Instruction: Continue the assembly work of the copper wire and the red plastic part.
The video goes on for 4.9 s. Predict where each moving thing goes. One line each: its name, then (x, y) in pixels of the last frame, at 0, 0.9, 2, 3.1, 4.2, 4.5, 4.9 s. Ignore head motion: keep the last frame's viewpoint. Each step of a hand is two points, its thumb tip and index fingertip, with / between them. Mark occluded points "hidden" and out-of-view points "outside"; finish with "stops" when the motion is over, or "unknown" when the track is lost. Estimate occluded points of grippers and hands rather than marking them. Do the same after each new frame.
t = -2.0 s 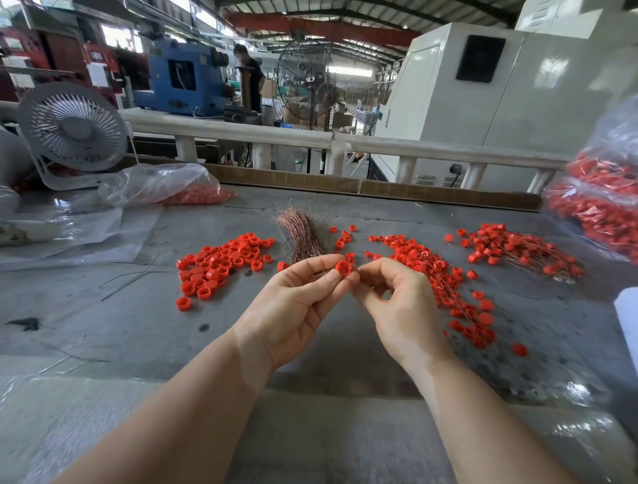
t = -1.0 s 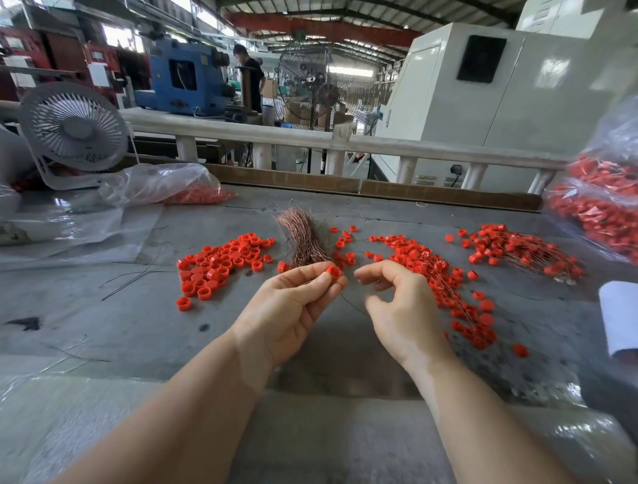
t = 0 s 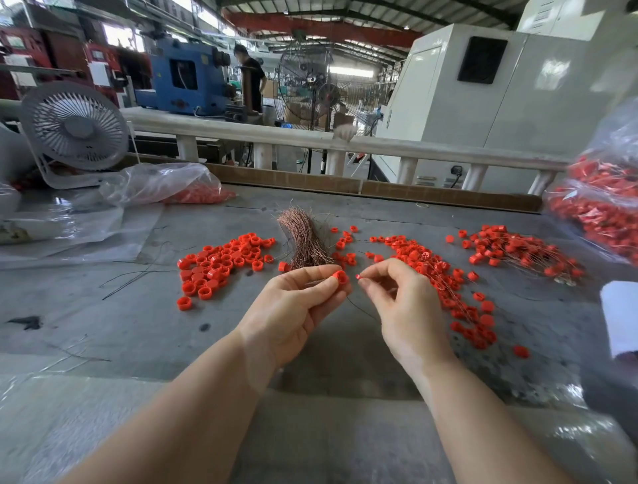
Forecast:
right hand: (359, 277)/(359, 280) (346, 279)/(345, 275) stops

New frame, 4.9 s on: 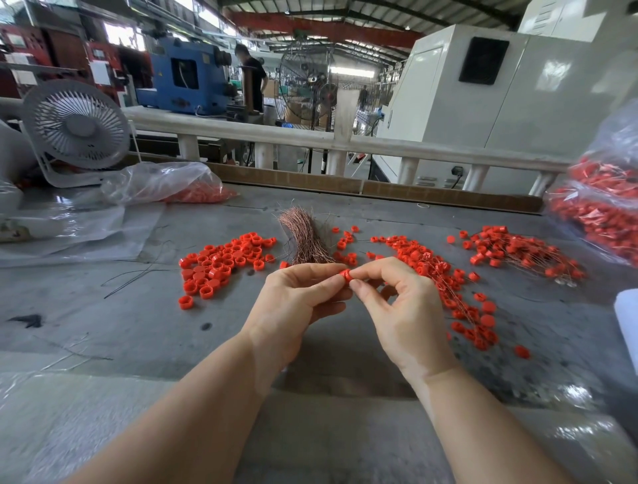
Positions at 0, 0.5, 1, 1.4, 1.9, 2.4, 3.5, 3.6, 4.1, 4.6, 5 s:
red plastic cap: (345, 274) (346, 275) (347, 275) (348, 273) (346, 272) (344, 275) (357, 280) (353, 279) (353, 279) (343, 277) (343, 282)
left hand: (344, 280)/(350, 270) (345, 283)/(351, 270) (345, 282)/(353, 268) (347, 281)/(352, 268) (345, 279)/(349, 268) (342, 281)/(346, 273) (343, 269)/(361, 282) (343, 267)/(358, 281) (353, 281)/(355, 275) (342, 276)/(355, 268) (338, 279)/(343, 270)
right hand: (351, 278)/(347, 276) (353, 277)/(348, 277) (353, 276)/(348, 275) (354, 275)/(350, 272) (355, 275)/(348, 272) (350, 282)/(344, 278) (356, 280)/(359, 285) (355, 283)/(356, 285) (347, 287)/(359, 271) (362, 280)/(359, 274) (359, 283)/(357, 280)

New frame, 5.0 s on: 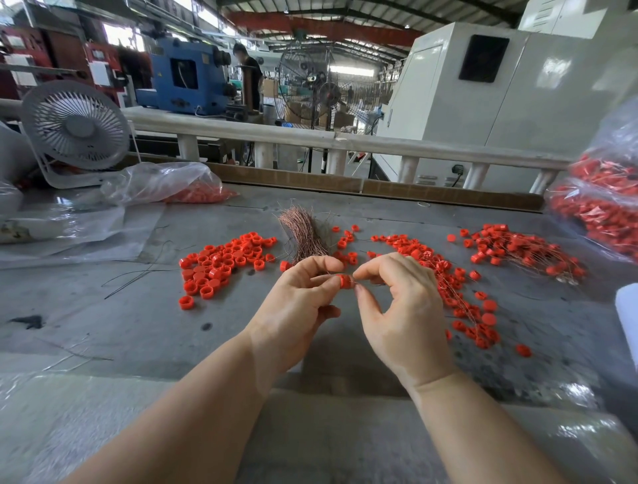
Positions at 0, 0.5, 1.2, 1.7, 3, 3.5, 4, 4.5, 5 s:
red plastic cap: (344, 281) (347, 272) (349, 271) hidden hidden (347, 271) (352, 267) stops
thin copper wire: (354, 280) hidden hidden (345, 278) (343, 288) hidden hidden hidden hidden
left hand: (339, 279)/(344, 269) (346, 273)/(345, 263) (346, 281)/(354, 269) (334, 274)/(340, 265) (334, 282)/(312, 272) (340, 265)/(354, 270) (349, 270)/(359, 262) (352, 279)/(356, 275) (350, 270)/(359, 268)
right hand: (360, 282)/(358, 279) (347, 274)/(352, 275) (353, 276)/(351, 276) (356, 269)/(354, 277) (353, 285)/(346, 282) (352, 272)/(348, 268) (351, 265)/(348, 272) (346, 273)/(354, 288) (350, 273)/(352, 276)

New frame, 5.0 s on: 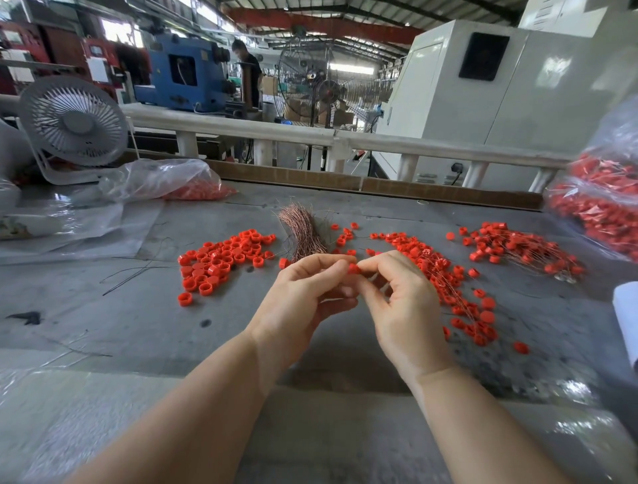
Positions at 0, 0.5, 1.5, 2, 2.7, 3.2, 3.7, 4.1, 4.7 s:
red plastic cap: (353, 268) (341, 270) (346, 278) (346, 270) (348, 275) (346, 277) (345, 279) (340, 273) (331, 269)
thin copper wire: hidden (353, 265) hidden hidden hidden (360, 299) (356, 297) (350, 283) hidden
small red plastic insert: hidden hidden hidden (349, 272) (352, 276) (364, 270) (367, 306) stops
left hand: (350, 267)/(359, 265) (340, 272)/(351, 263) (337, 270)/(352, 267) (347, 278)/(347, 268) (350, 281)/(351, 272) (344, 281)/(348, 270) (343, 282)/(347, 271) (338, 277)/(344, 266) (331, 272)/(336, 262)
right hand: (350, 270)/(352, 274) (358, 269)/(353, 271) (353, 274)/(344, 266) (352, 274)/(349, 275) (352, 277)/(349, 282) (366, 270)/(364, 276) (372, 289)/(363, 287) (350, 281)/(345, 278) (340, 304)/(338, 302)

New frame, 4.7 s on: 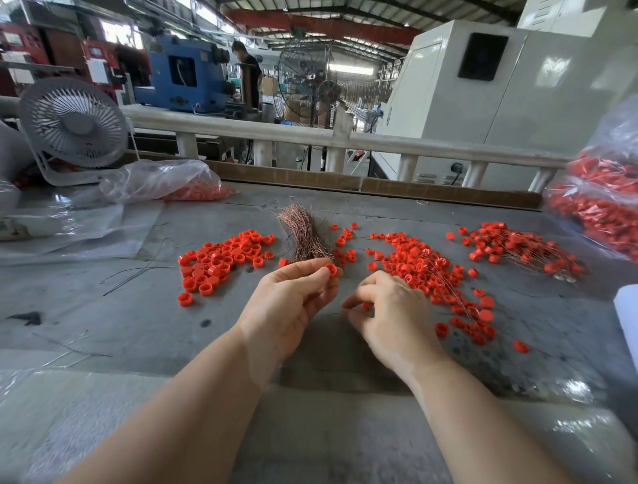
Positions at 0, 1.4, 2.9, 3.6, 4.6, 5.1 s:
red plastic cap: (330, 269) (338, 285) hidden (343, 275) stops
left hand: (330, 273)/(335, 262) (335, 283)/(347, 278) (340, 275)/(345, 279) (338, 277)/(348, 267) stops
right hand: (339, 305)/(337, 302) (353, 278)/(353, 287) (352, 280)/(350, 284) (358, 273)/(356, 277) (354, 276)/(345, 276) (359, 272)/(359, 272)

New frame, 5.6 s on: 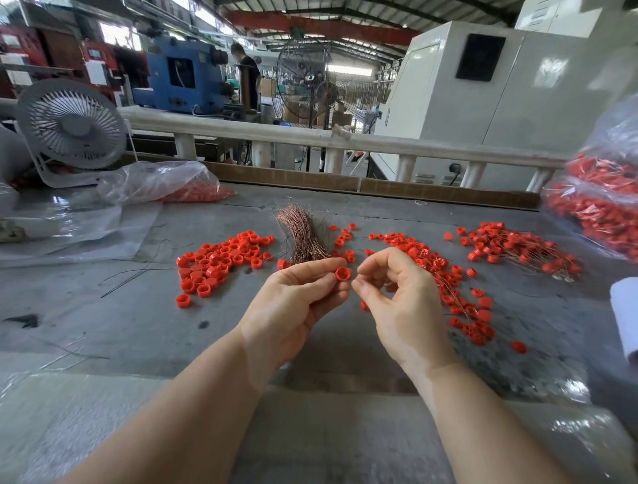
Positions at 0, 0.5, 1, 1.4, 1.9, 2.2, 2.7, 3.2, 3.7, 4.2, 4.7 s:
right hand: (351, 277)/(357, 276) (352, 280)/(358, 278) (355, 278)/(359, 276) (354, 275)/(357, 273) (354, 276)/(356, 273) (352, 275)/(354, 273) (353, 279)/(356, 277) (357, 277)/(357, 277) (351, 279)/(352, 283) (354, 281)/(353, 290) (355, 279)/(356, 287)

